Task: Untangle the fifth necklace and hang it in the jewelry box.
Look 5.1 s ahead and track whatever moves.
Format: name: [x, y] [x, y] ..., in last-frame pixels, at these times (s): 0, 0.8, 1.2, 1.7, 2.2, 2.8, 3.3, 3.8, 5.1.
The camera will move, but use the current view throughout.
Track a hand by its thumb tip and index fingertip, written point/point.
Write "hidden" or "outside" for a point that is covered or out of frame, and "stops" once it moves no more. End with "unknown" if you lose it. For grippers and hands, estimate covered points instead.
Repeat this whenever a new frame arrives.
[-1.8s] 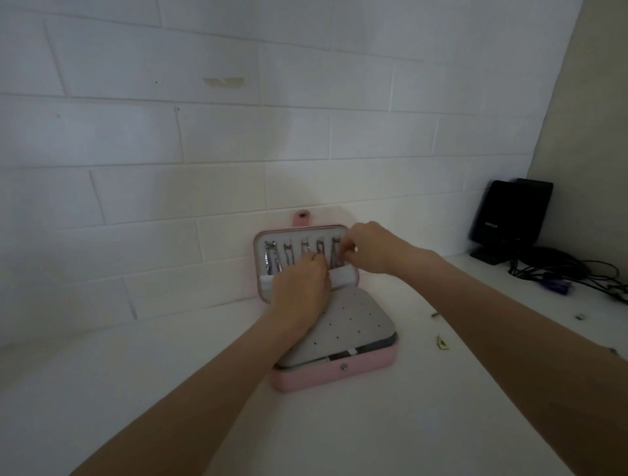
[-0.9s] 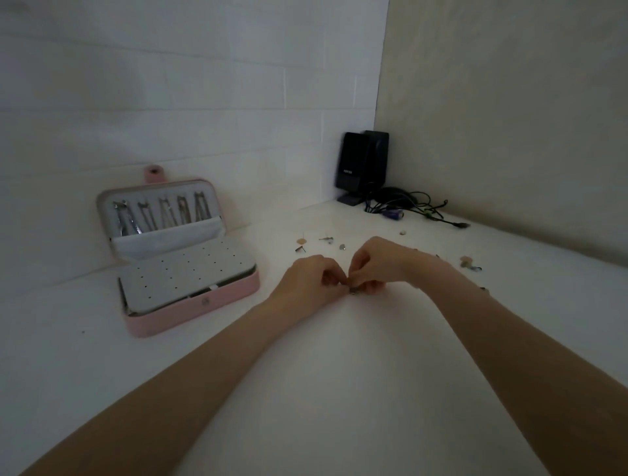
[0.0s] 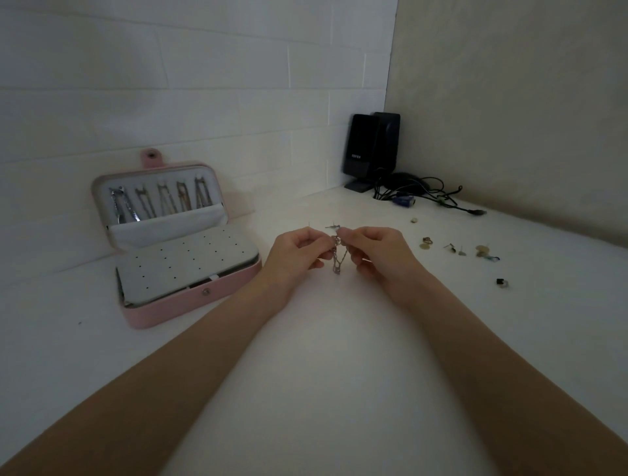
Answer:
thin chain necklace: [339, 253] [333, 238] [330, 238] [324, 251] [334, 249] [331, 259] [339, 258] [334, 260] [328, 256]
left hand: [335, 238]/[336, 242] [332, 233]/[326, 236] [325, 227]/[324, 235] [325, 233]/[331, 241] [332, 242]/[326, 242] [323, 241]/[315, 234] [335, 245]/[328, 232] [334, 248]/[328, 232] [327, 243]/[322, 232]
right hand: [337, 232]/[340, 246] [337, 230]/[340, 239] [335, 231]/[341, 236] [330, 237]/[325, 235] [336, 238]/[341, 228] [329, 243]/[334, 231] [334, 240]/[337, 227] [337, 242]/[341, 223] [326, 250]/[325, 236]

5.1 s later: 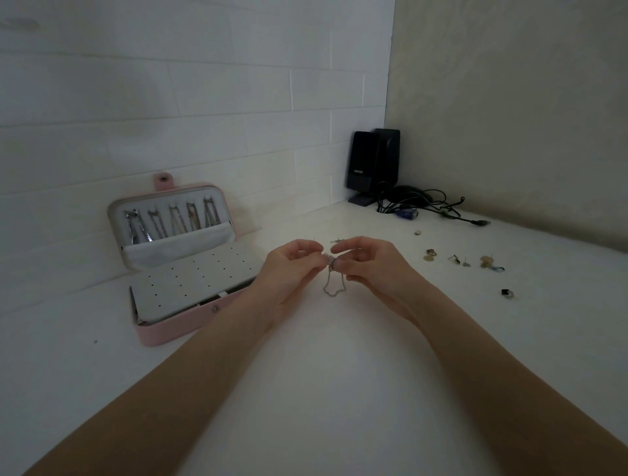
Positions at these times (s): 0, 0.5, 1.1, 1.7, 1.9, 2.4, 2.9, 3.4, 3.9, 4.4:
thin chain necklace: [333, 271] [339, 261] [335, 267] [328, 259] [334, 256] [332, 248] [333, 245] [326, 256] [329, 262] [330, 253]
left hand: [331, 258]/[326, 248] [331, 252]/[336, 251] [331, 259]/[327, 251] [325, 242]/[324, 238] [328, 237]/[327, 235] [321, 250]/[316, 246] [320, 244]/[318, 235] [325, 252]/[335, 227] [334, 268]/[343, 227] [329, 257]/[310, 210]
right hand: [330, 266]/[329, 251] [339, 255]/[338, 239] [335, 259]/[332, 247] [330, 257]/[323, 254] [337, 254]/[333, 255] [360, 238]/[360, 238] [347, 245]/[350, 246] [350, 240]/[349, 244] [331, 256]/[324, 259] [341, 243]/[334, 245]

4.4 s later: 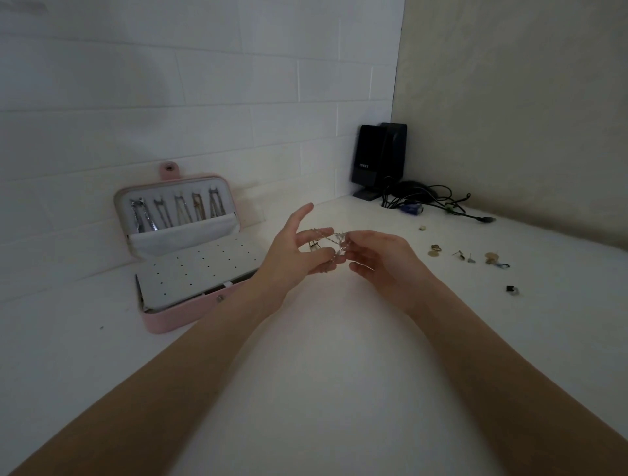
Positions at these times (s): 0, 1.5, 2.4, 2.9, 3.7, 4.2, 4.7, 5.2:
thin chain necklace: [336, 245] [345, 259] [331, 260] [331, 248] [323, 254] [335, 263] [338, 269] [313, 257]
left hand: [335, 250]/[316, 202] [339, 244]/[338, 238] [332, 240]/[332, 236] [320, 267]/[335, 259] [336, 228]/[340, 245] [337, 235]/[335, 247] [306, 227]/[308, 234] [302, 205]/[308, 224]
right hand: [346, 236]/[340, 238] [354, 235]/[349, 230] [339, 242]/[333, 231] [363, 223]/[360, 209] [322, 252]/[318, 255] [348, 237]/[349, 247] [371, 211]/[371, 221] [331, 248]/[331, 259]

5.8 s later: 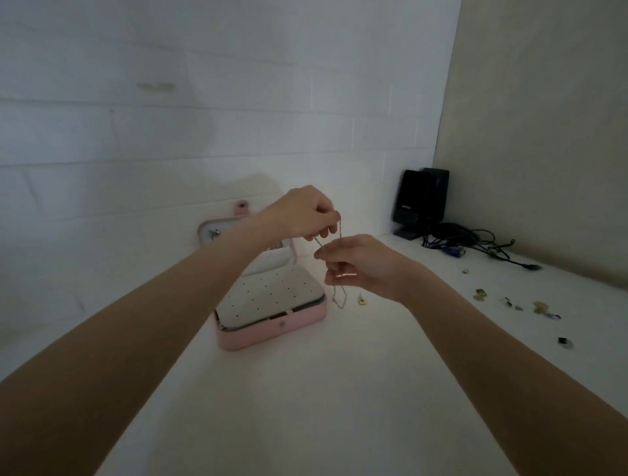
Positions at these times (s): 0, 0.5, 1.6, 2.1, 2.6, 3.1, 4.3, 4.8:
thin chain necklace: [339, 265] [280, 214] [235, 220] [244, 223] [245, 220] [244, 221] [244, 224] [249, 227]
left hand: [336, 212]/[335, 230] [254, 207]/[256, 219] [231, 226]/[232, 225] [242, 255]/[250, 262] [222, 231]/[232, 233] [231, 232]/[235, 234] [231, 252]/[243, 242] [230, 252]/[242, 234]
right hand: [318, 260]/[315, 262] [303, 212]/[302, 220] [234, 211]/[242, 215] [235, 207]/[241, 208] [240, 197]/[244, 197] [237, 201]/[242, 202] [238, 200]/[247, 204] [243, 203]/[254, 209]

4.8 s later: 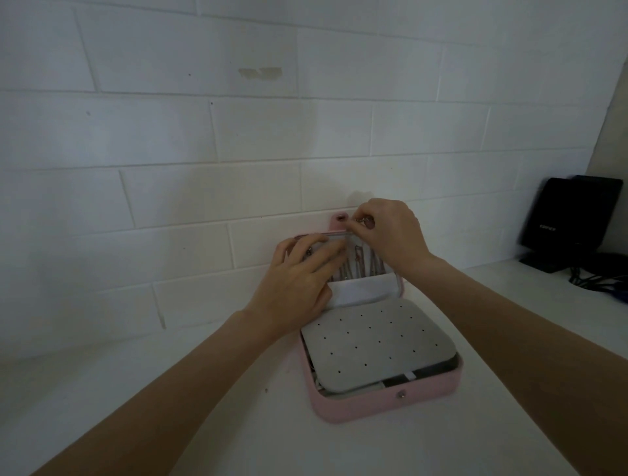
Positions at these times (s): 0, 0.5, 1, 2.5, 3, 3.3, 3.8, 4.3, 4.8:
thin chain necklace: [346, 244] [343, 245] [346, 260] [343, 266] [340, 253] [340, 252] [341, 252] [341, 251] [344, 258]
left hand: [324, 275]/[337, 253] [325, 277]/[333, 257] [326, 277]/[333, 258] [329, 284]/[335, 274] [334, 287]/[339, 274] [324, 275]/[328, 263] [329, 279]/[331, 265] stops
right hand: [342, 215]/[352, 222] [338, 216]/[349, 223] [351, 230]/[364, 240] [328, 239]/[333, 239] [332, 232]/[333, 235] [332, 231]/[331, 233] [329, 218]/[336, 225] [333, 219]/[341, 226] [349, 225]/[361, 242]

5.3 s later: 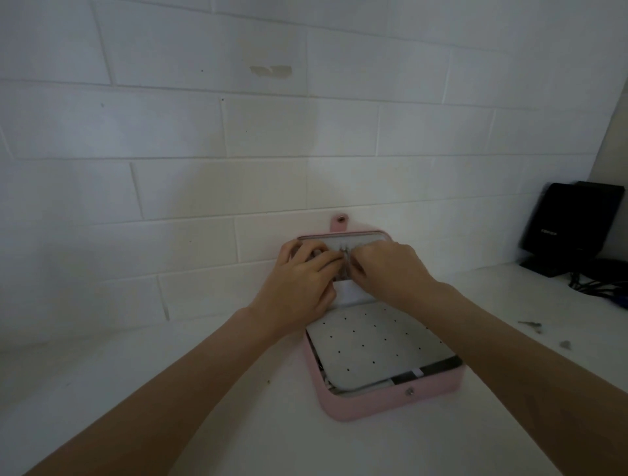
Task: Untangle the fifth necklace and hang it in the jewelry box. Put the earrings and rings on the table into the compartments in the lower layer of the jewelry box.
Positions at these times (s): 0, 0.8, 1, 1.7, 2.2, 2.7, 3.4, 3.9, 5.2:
gray perforated divider panel: [380, 344] [380, 344] [380, 344] [380, 344] [380, 344] [380, 344] [391, 339] [391, 320] [375, 258]
left hand: [329, 278]/[337, 263] [329, 278]/[340, 255] [330, 278]/[335, 260] [328, 272]/[337, 257] [326, 287]/[326, 286] [339, 289]/[337, 295] [392, 393]/[361, 332] [392, 343]/[371, 326] [324, 245]/[315, 227]
right hand: [345, 252]/[354, 261] [328, 228]/[333, 232] [328, 230]/[331, 230] [350, 239]/[370, 253] [364, 264]/[363, 266] [363, 251]/[354, 251] [413, 357]/[393, 312] [400, 311]/[396, 294] [413, 255]/[419, 259]

